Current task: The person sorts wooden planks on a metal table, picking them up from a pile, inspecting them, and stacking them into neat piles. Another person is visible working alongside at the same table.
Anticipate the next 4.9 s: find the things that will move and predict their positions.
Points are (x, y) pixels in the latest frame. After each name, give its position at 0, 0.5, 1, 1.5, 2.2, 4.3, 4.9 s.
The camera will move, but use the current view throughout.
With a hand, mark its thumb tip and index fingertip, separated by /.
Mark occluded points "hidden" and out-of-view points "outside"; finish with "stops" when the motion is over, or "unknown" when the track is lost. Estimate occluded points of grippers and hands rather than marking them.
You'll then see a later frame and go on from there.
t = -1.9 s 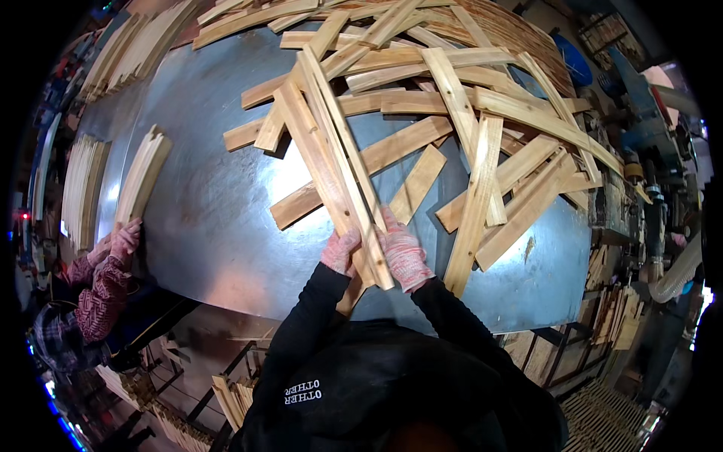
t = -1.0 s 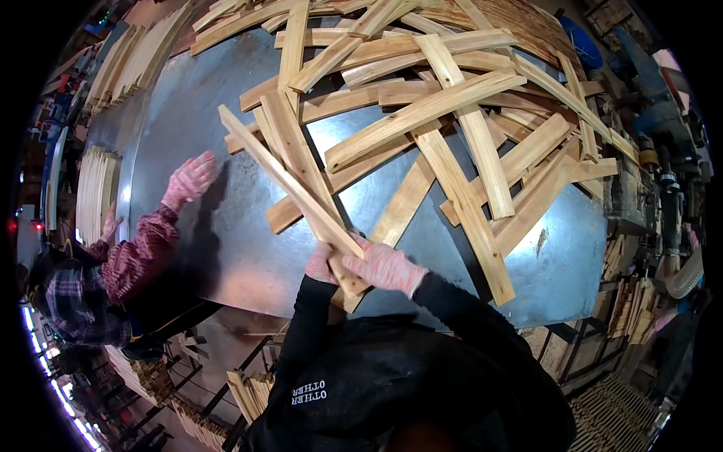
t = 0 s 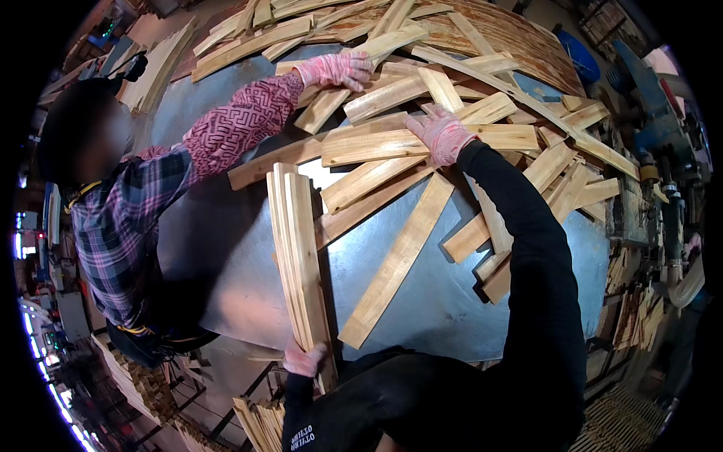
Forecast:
bundle of wooden planks: (300, 271) (332, 246) (291, 205) (292, 225) (260, 290) (189, 234) (133, 239)
pair of pale wooden planks: (424, 142) (443, 155) (338, 223) (307, 215) (284, 288) hidden hidden
yellowish wooden plank: hidden hidden hidden (373, 119) (373, 119) (405, 178) (417, 301)
bunch of tan wooden planks: (554, 209) (554, 209) (554, 209) (554, 209) (554, 209) (554, 209) (533, 228)
left hand: (320, 344)/(307, 328) (341, 333)/(323, 313) (316, 290)/(292, 274) (339, 301)/(290, 274) (320, 360)/(290, 330) (224, 286)/(208, 273) (337, 270)/(318, 231)
right hand: (435, 154)/(411, 120) (465, 187)/(477, 139) (333, 230)/(337, 214) (318, 259)/(335, 239) (318, 303)/(323, 276) (403, 201)/(430, 178) (506, 235)/(546, 236)

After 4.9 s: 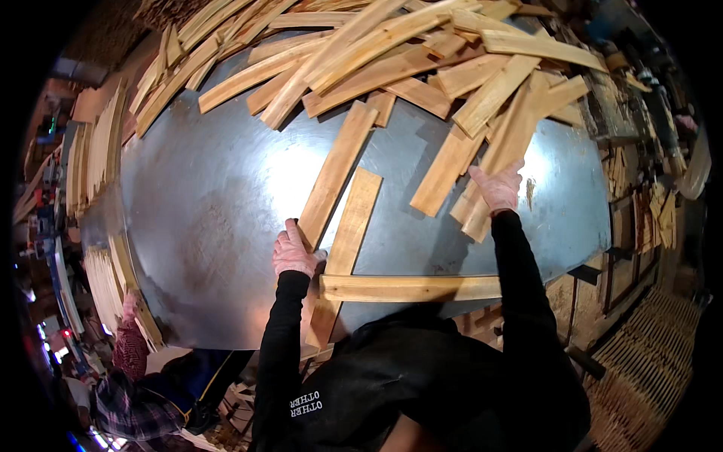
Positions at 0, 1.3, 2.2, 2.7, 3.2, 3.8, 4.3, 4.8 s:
brown wooden plank: (331, 181) (277, 270) (297, 266) (259, 255) (247, 261) (209, 267) stops
tan wooden plank: (345, 251) (345, 251) (345, 251) (345, 251) (345, 251) (345, 251) (345, 251) (293, 257)
bunch of tan wooden planks: (505, 153) (371, 225) (307, 253) (266, 248) (254, 256) hidden hidden hidden
pair of knotty wooden planks: (497, 93) (497, 93) (421, 171) (400, 143) (296, 218) (257, 235) (169, 239) (157, 229)
left hand: (318, 255)/(288, 224) (294, 325)/(297, 314) (328, 292)/(346, 263) (299, 284)/(296, 268) (277, 287)/(285, 285) (296, 286)/(304, 267) (219, 276)/(219, 283) (193, 255)/(205, 258)
right hand: (479, 167)/(525, 157) (399, 255)/(381, 233) (368, 249)/(346, 208) (418, 157)/(388, 119) (318, 254)/(315, 255) (289, 250)/(281, 236) (314, 239)/(310, 221) (294, 258)/(286, 245)

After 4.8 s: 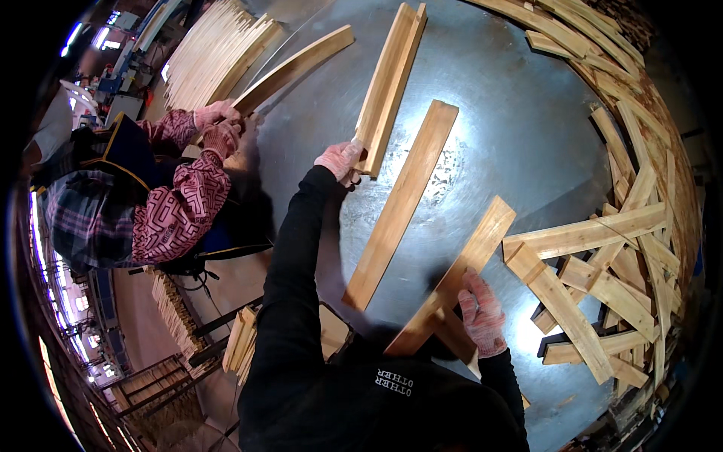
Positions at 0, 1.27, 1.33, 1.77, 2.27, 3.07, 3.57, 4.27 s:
yellowish wooden plank: (469, 350) (488, 345) (491, 343) (506, 330) (521, 364) (452, 253) (439, 301) (506, 271)
thin wooden plank: hidden outside outside (497, 439) (501, 427) hidden hidden hidden
pair of knotty wooden planks: (390, 90) (410, 209) (410, 209) hidden hidden hidden hidden hidden
reddish-streaked wooden plank: hidden hidden hidden hidden hidden (539, 300) (525, 304) (515, 287)
left hand: (363, 142)/(365, 154) (445, 329)/(471, 310) (443, 326)/(471, 310) (429, 346)/(452, 312) (453, 389)/(469, 372) (422, 341)/(415, 303) (425, 342)/(451, 335) (489, 357)/(495, 346)
right hand: (464, 293)/(469, 273) outside outside (499, 433)/(491, 427) (486, 448)/(486, 451) (495, 378)/(504, 364) (500, 387)/(501, 369) (482, 388)/(516, 367)

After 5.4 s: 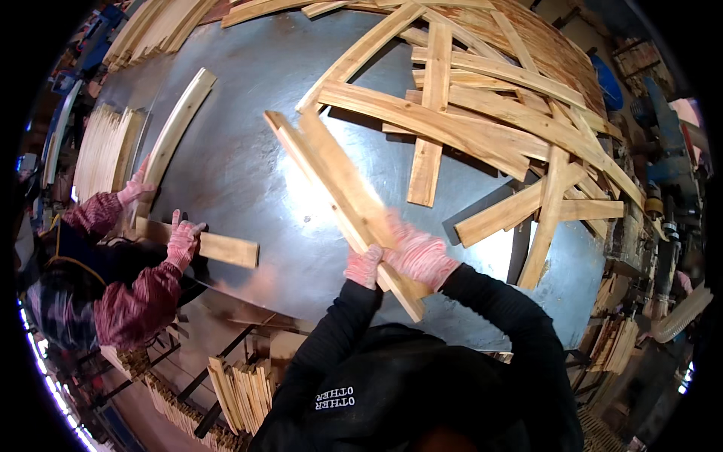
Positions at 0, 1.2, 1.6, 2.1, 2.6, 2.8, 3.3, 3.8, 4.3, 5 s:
reddish-streaked wooden plank: (325, 194) (270, 160) (242, 212) (249, 211) (249, 211) (244, 202) (243, 199) (185, 209) stops
long wooden plank: (356, 232) (293, 227) (280, 222) (291, 224) (297, 216) (301, 215) (295, 220) (292, 257) (419, 314) (491, 202)
light wooden plank: (359, 194) (319, 203) (319, 203) (311, 208) (317, 206) (325, 203) (314, 210) hidden hidden hidden
bunch of pale wooden planks: hidden hidden hidden hidden hidden hidden (337, 161) (337, 161) (418, 184) (286, 230)
left hand: (378, 245)/(368, 229) (294, 257)/(288, 236) (272, 257)/(240, 246) (304, 248)/(288, 240) (297, 254)/(280, 238) (267, 256)/(236, 247) (267, 250)/(254, 246) (281, 188)/(254, 169) (402, 211)/(393, 192) (298, 212)/(292, 210)
right hand: (387, 243)/(395, 209) (372, 255)/(393, 214) (344, 282)/(357, 239) (319, 279)/(326, 242) (316, 273)/(327, 241) (323, 265)/(341, 241) (317, 267)/(332, 242) (360, 292)/(362, 273) (488, 328)/(486, 315) (517, 292)/(528, 272)

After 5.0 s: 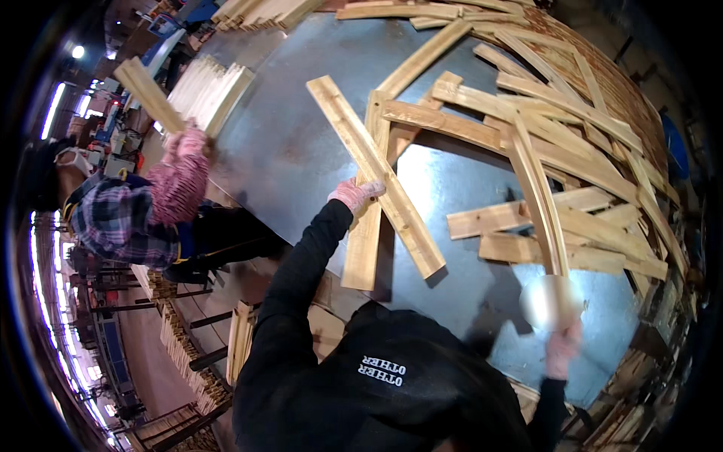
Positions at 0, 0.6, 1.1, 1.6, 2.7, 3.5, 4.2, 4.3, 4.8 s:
long wooden plank: (544, 215) (406, 189) (325, 167) (342, 184) (319, 201) (330, 200) stops
bunch of pale wooden planks: (375, 175) (389, 186) (307, 142) (319, 165) (318, 191) stops
knotty wooden plank: (401, 136) (401, 136) (402, 147) (373, 203) hidden hidden hidden hidden hidden
broad wooden plank: hidden hidden hidden hidden (557, 181) (539, 139) (429, 195) (421, 200) (536, 163)
pair of curved wooden planks: hidden (552, 253) (552, 253) (552, 253) (549, 258) (559, 247) (468, 213) (449, 219) (569, 283)
left hand: (381, 185)/(375, 184) (423, 216)/(415, 210) (332, 210)/(318, 194) (339, 221)/(312, 210) (312, 254)/(288, 218) (492, 176)/(487, 138) (402, 209)/(434, 221) (397, 211)/(428, 224) (475, 230)/(487, 203)
right hand: (551, 312)/(566, 296) (433, 245)/(449, 207) (375, 184)/(362, 175) (363, 249)/(360, 245) (543, 251)/(543, 229) (549, 244)/(544, 223) (487, 164)/(479, 164) (455, 185)/(457, 179) (591, 257)/(588, 255)

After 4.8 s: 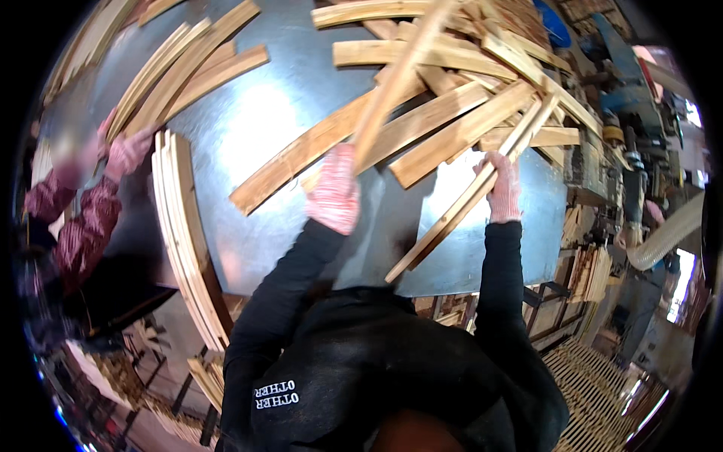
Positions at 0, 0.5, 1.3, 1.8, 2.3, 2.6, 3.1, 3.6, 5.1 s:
pair of curved wooden planks: (480, 186) (500, 229) (429, 156) (348, 101) (316, 35) (251, 118) (267, 96) (248, 124) (270, 136)
pair of tan wooden planks: (463, 132) (496, 133) (151, 73) (137, 51) (134, 18) (134, 18) (134, 18) (134, 18) hidden
pale wooden plank: (412, 124) (412, 124) (412, 124) (412, 124) (382, 105) (366, 96) (286, 101) (260, 106) hidden
curved pale wooden plank: hidden hidden hidden hidden hidden hidden (444, 34) (394, 43) (275, 144)
left hand: (351, 180)/(351, 146) (430, 183)/(435, 147) (237, 186)/(230, 158) (149, 91)/(138, 95) (265, 122)/(277, 110) (267, 171)/(266, 161) (294, 170)/(244, 136) (258, 175)/(256, 160) (283, 154)/(273, 150)
right hand: (495, 154)/(490, 153) (503, 218)/(495, 208) (424, 155)/(423, 141) (353, 145)/(373, 117) (330, 65)/(336, 62) (357, 75)/(416, 62) (307, 92)/(318, 84) (435, 63)/(437, 38) (313, 176)/(323, 125)

